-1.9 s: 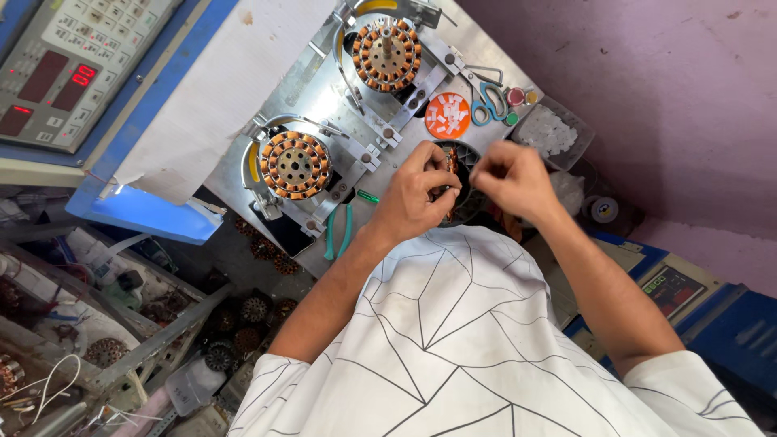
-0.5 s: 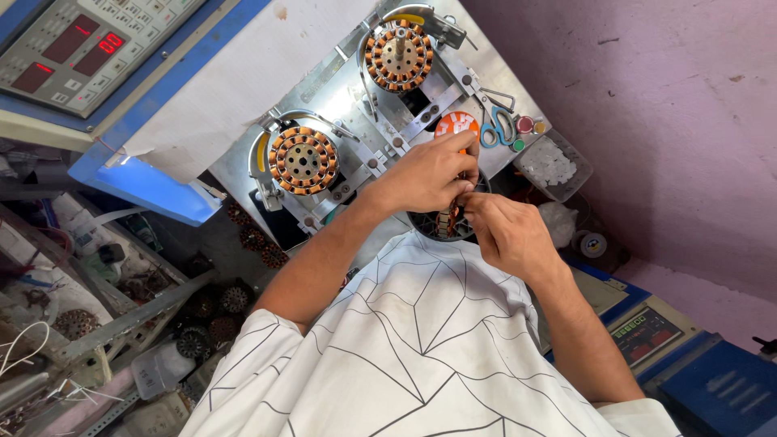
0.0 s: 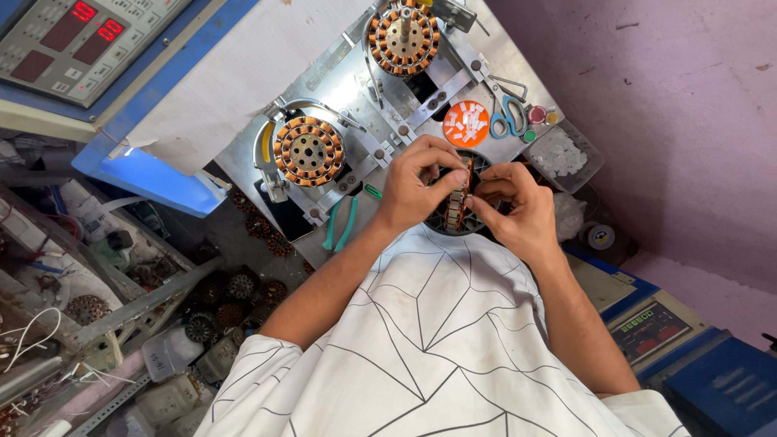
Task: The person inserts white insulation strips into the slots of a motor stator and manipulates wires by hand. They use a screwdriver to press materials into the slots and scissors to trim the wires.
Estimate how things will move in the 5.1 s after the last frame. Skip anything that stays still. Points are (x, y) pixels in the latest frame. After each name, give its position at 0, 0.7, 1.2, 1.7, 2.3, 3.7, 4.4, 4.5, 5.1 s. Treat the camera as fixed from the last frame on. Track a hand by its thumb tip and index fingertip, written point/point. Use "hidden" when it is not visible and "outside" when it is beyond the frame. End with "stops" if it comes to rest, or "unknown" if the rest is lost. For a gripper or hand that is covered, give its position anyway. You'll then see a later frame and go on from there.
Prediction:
copper-wound motor stator with shaft: (458, 200) (455, 192) (455, 186) (452, 191) (460, 198) (476, 179) (462, 176) stops
left hand: (461, 175)/(458, 172) (432, 192)/(426, 187) (423, 214)/(418, 211) (337, 245)/(329, 244) (433, 189)/(435, 186) (480, 198)/(479, 194) (466, 200)/(469, 192) (468, 202)/(472, 196) (469, 204)/(473, 198)
right hand: (471, 199)/(488, 178) (470, 192)/(482, 179) (445, 218)/(489, 173) (422, 239)/(414, 219) (498, 195)/(503, 193) (562, 185)/(573, 178) (484, 212)/(487, 204) (489, 195)/(495, 187) (493, 193)/(497, 188)

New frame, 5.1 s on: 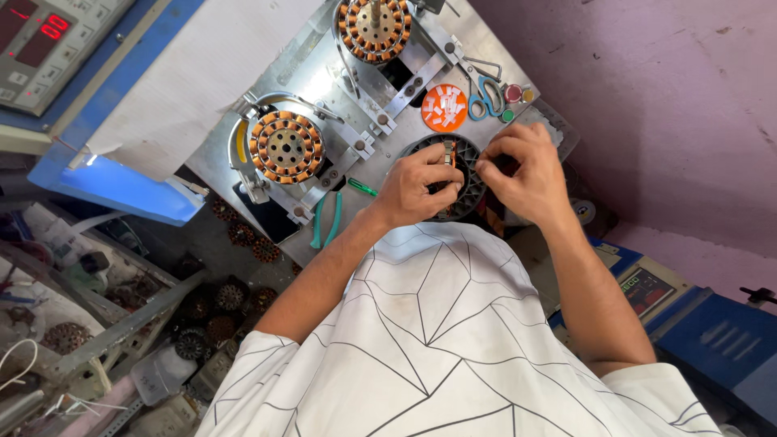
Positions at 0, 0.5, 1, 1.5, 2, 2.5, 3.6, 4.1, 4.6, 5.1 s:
copper-wound motor stator with shaft: (449, 164) (451, 164) (454, 165) (456, 169) (455, 198) (468, 196) (461, 177) (466, 176) (457, 172) (460, 192)
blue-handled scissors: (480, 92) (480, 92) (480, 92) (480, 92) (480, 92) (480, 92) (481, 93) (508, 89) (579, 201) (514, 273)
left hand: (455, 187)/(458, 181) (457, 191)/(459, 183) (461, 186)/(463, 178) (462, 189)/(465, 181) (463, 166)/(465, 163) (469, 183)/(466, 173) (428, 178)/(422, 176) (423, 167)/(405, 132) (471, 215)/(459, 131) (462, 186)/(459, 182)
right hand: (477, 174)/(481, 168) (479, 185)/(483, 179) (475, 196)/(478, 190) (474, 192)/(478, 188) (494, 198)/(497, 190) (478, 166)/(489, 156) (484, 109)/(495, 90) (502, 115)/(507, 108) (582, 239)/(547, 221) (525, 313)/(512, 303)

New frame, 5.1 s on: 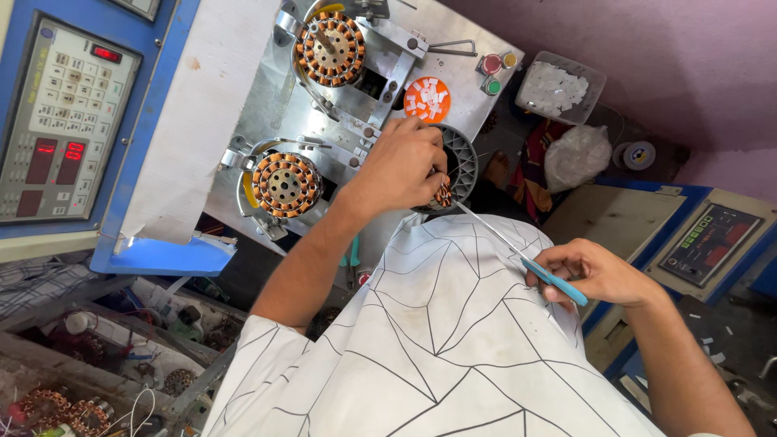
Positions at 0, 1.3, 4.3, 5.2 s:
copper-wound motor stator with shaft: (439, 188) (436, 188) (413, 178) (393, 161)
blue-handled scissors: (522, 257) (504, 237) (483, 65) (418, 75)
right hand: (543, 298)/(533, 287) (517, 272)/(517, 272) (483, 82)/(501, 77) (411, 116)/(409, 99)

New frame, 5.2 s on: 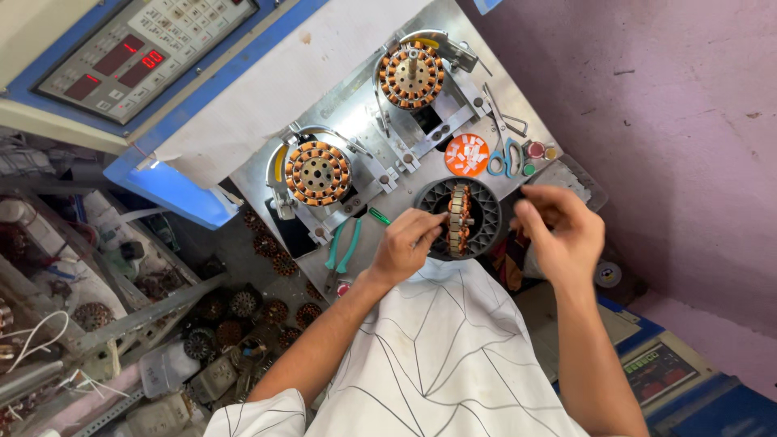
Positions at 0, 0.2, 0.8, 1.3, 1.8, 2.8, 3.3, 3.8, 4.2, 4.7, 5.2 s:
copper-wound motor stator with shaft: (459, 221) (459, 232) (446, 231) (446, 231) (442, 231) (444, 229) (446, 232) (449, 232) (452, 226) (456, 222) (444, 215)
green-handled screwdriver: (380, 217) (380, 217) (389, 238) (419, 300) (523, 250) (520, 251) (511, 211) (565, 219) (486, 164) (484, 168) (505, 270)
white insulation strip: hidden hidden hidden hidden hidden hidden hidden hidden hidden (478, 157) (477, 247)
left hand: (439, 230)/(443, 214) (433, 251)/(439, 234) (383, 242)/(385, 232) (427, 323)/(418, 303) (454, 269)/(450, 195) (432, 232)/(449, 215) (433, 230)/(448, 195) (438, 228)/(452, 195) (442, 222)/(456, 189) (446, 203)/(459, 179) (469, 241)/(472, 237)
right hand: (520, 205)/(526, 192) (534, 412)/(538, 398) (509, 319)/(531, 322) (434, 313)/(432, 291) (485, 245)/(538, 233) (469, 233)/(507, 231) (469, 219)/(500, 195) (507, 200)/(538, 191) (473, 162)/(478, 153) (477, 157)/(482, 152) (484, 247)/(489, 244)

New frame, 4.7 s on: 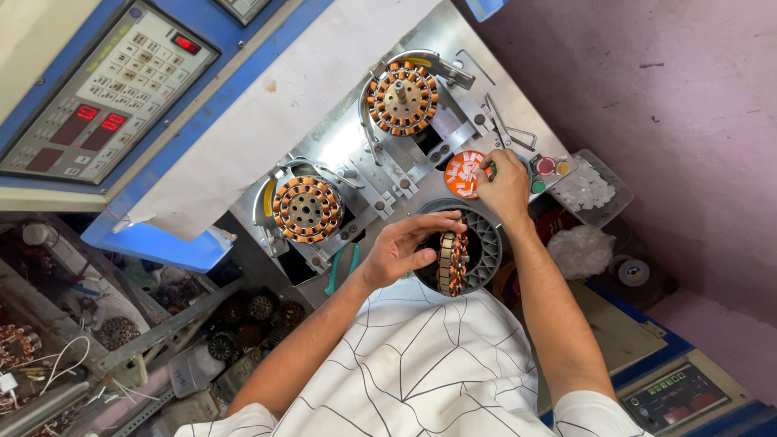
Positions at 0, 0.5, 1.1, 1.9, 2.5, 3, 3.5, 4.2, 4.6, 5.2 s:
copper-wound motor stator with shaft: (452, 260) (439, 251) (439, 251) (443, 256) (444, 272) (446, 273) (442, 269) (441, 272) stops
green-handled screwdriver: (492, 171) (503, 337) (477, 362) (463, 336) (452, 316) (480, 287) (484, 279) (478, 286) (474, 297) (473, 297)
white insulation strip: (481, 171) (466, 311) (450, 341) (436, 288) (432, 280) (441, 281) (447, 278) (443, 283) stops
left hand: (436, 253)/(451, 223) (458, 302)/(463, 294) (441, 334)/(444, 329) (418, 288)/(422, 269) (424, 274)/(437, 253) (424, 278)/(437, 251) (418, 293)/(437, 246) (417, 293)/(434, 251) (413, 303)/(430, 258) (413, 308)/(432, 258)
right hand: (480, 172)/(486, 166) (474, 312)/(478, 314) (458, 331)/(462, 329) (438, 292)/(443, 292) (434, 285)/(437, 285) (444, 286)/(447, 278) (451, 277)/(455, 268) (447, 283)/(450, 275) (438, 289)/(445, 279) (439, 293)/(447, 284)

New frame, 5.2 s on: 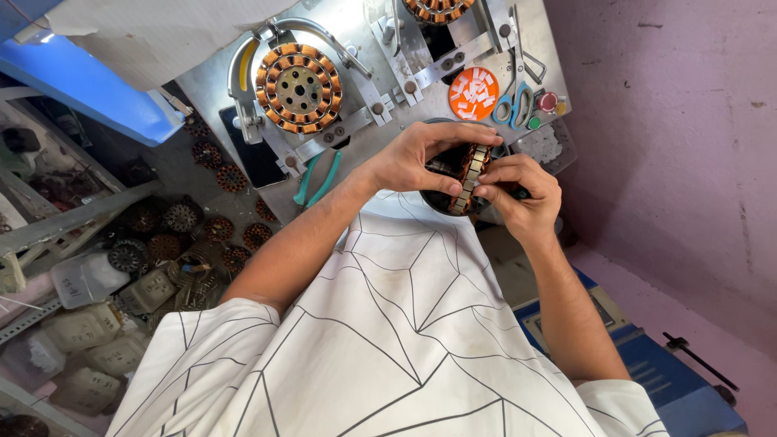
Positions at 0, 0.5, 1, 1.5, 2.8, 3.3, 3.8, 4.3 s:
copper-wound motor stator with shaft: (470, 177) (467, 182) (465, 177) (466, 184) (498, 162) (494, 161) (495, 157) (502, 151)
green-handled screwdriver: (516, 191) (519, 185) (526, 182) (534, 198) (547, 218) (550, 168) (577, 133) (651, 120)
left hand: (459, 197)/(489, 139) (456, 197)/(484, 156) (456, 196)/(483, 161) (461, 228)/(501, 128) (488, 165)/(514, 140) (488, 164)/(508, 143) (491, 154)/(512, 137) (498, 195)/(536, 114)
right hand: (475, 189)/(487, 178) (479, 188)/(484, 178) (479, 180)/(488, 173) (535, 192)/(560, 171) (522, 195)/(571, 220) (529, 165)/(578, 163) (541, 136)/(603, 119) (605, 103)/(631, 96)

